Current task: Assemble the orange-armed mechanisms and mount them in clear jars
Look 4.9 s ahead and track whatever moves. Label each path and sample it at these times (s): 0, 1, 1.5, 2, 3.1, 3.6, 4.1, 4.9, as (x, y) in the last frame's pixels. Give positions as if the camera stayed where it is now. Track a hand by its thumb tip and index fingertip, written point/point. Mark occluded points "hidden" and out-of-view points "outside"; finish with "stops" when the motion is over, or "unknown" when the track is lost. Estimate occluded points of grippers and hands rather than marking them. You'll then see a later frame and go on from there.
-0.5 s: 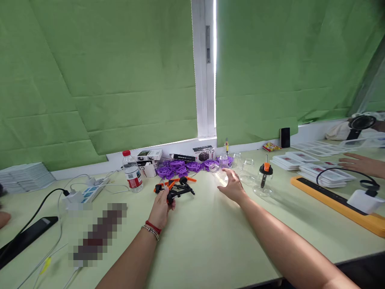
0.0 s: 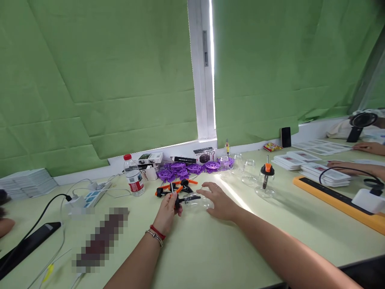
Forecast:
black mechanism with orange arm: (179, 201) (180, 204) (185, 208) (182, 205) stops
right hand: (212, 209)/(197, 192) (201, 217)/(200, 188) (207, 188)/(201, 192) (206, 193)/(201, 187) (207, 192)/(201, 200) (207, 201)/(201, 189) (207, 203)/(202, 187) (206, 195)/(200, 194)

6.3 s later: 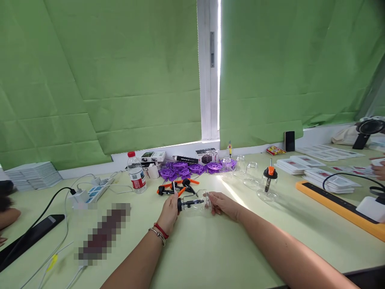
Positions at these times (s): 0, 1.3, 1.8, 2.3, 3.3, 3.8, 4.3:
right hand: (208, 194)/(202, 198) (208, 198)/(204, 203) (208, 202)/(201, 190) (209, 208)/(202, 187) (209, 210)/(203, 188) (209, 210)/(204, 185) (207, 201)/(200, 194)

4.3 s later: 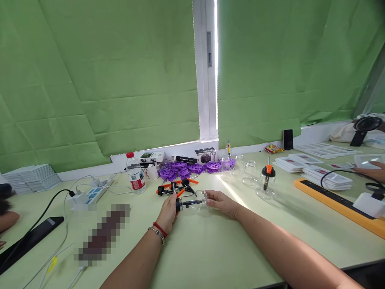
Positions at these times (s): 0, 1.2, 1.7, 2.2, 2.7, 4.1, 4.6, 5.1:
clear jar: (194, 202) (195, 204) (196, 202) (196, 203) (195, 202) (234, 177) stops
black mechanism with orange arm: (180, 204) (180, 205) (181, 203) (182, 204) (181, 203) (234, 168) stops
assembled jar with orange-armed mechanism: (266, 182) (266, 182) (266, 182) (266, 182) (266, 182) (266, 182) (273, 181) (281, 182)
left hand: (178, 190)/(182, 200) (179, 191)/(180, 202) (179, 190)/(179, 201) (179, 190)/(181, 200) (179, 190)/(180, 201) (184, 196)/(182, 194) (186, 197)/(182, 195) (182, 198)/(179, 195)
right hand: (206, 201)/(199, 194) (206, 209)/(200, 192) (207, 207)/(201, 191) (207, 206)/(200, 191) (207, 207)/(200, 191) (230, 179)/(236, 172) (245, 173)/(257, 169) (245, 176)/(259, 171)

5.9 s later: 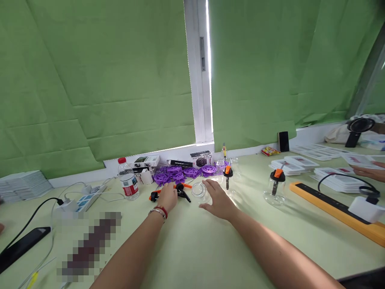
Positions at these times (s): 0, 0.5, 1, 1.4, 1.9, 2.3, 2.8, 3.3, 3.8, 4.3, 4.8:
clear jar: (203, 191) (204, 188) (199, 195) (197, 202) (197, 198) (196, 202) (195, 204) (195, 208) (195, 209) (193, 207) (187, 202)
black mechanism with orange arm: (179, 189) (181, 190) (166, 188) (169, 196) (165, 193) (174, 199) (177, 199) (181, 207) (180, 208) (178, 207) (174, 205)
left hand: (176, 189)/(176, 190) (183, 185)/(181, 186) (164, 187)/(165, 189) (166, 193)/(163, 196) (161, 193)/(154, 199) (175, 196)/(166, 203) (176, 196)/(171, 197) (179, 196)/(181, 201) (179, 194)/(184, 205) (178, 193)/(182, 205) (172, 191)/(179, 202)
right hand: (201, 205)/(201, 182) (205, 202)/(208, 181) (204, 207)/(202, 186) (205, 215)/(197, 192) (208, 209)/(201, 189) (206, 213)/(198, 191) (204, 215)/(197, 192) (205, 219)/(195, 196) (205, 220)/(195, 195) (204, 218)/(195, 197) (197, 220)/(189, 188)

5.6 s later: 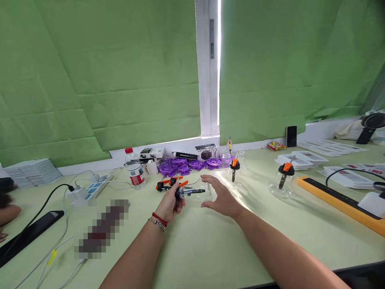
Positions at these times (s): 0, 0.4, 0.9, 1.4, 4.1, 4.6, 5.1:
right hand: (201, 206)/(201, 181) (206, 202)/(205, 180) (209, 194)/(205, 177) (207, 192)/(205, 178) (210, 184)/(203, 188) (207, 192)/(205, 179) (209, 189)/(203, 184)

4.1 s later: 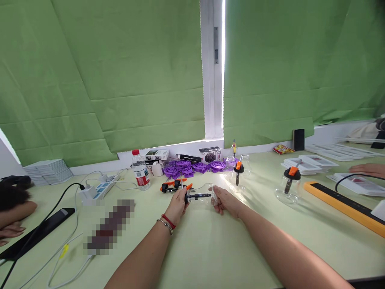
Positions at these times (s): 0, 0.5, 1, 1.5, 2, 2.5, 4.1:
right hand: (214, 186)/(207, 190) (211, 194)/(208, 181) (212, 191)/(207, 186) (214, 188)/(209, 191) (215, 184)/(214, 202) (214, 187)/(207, 187) (212, 189)/(208, 184)

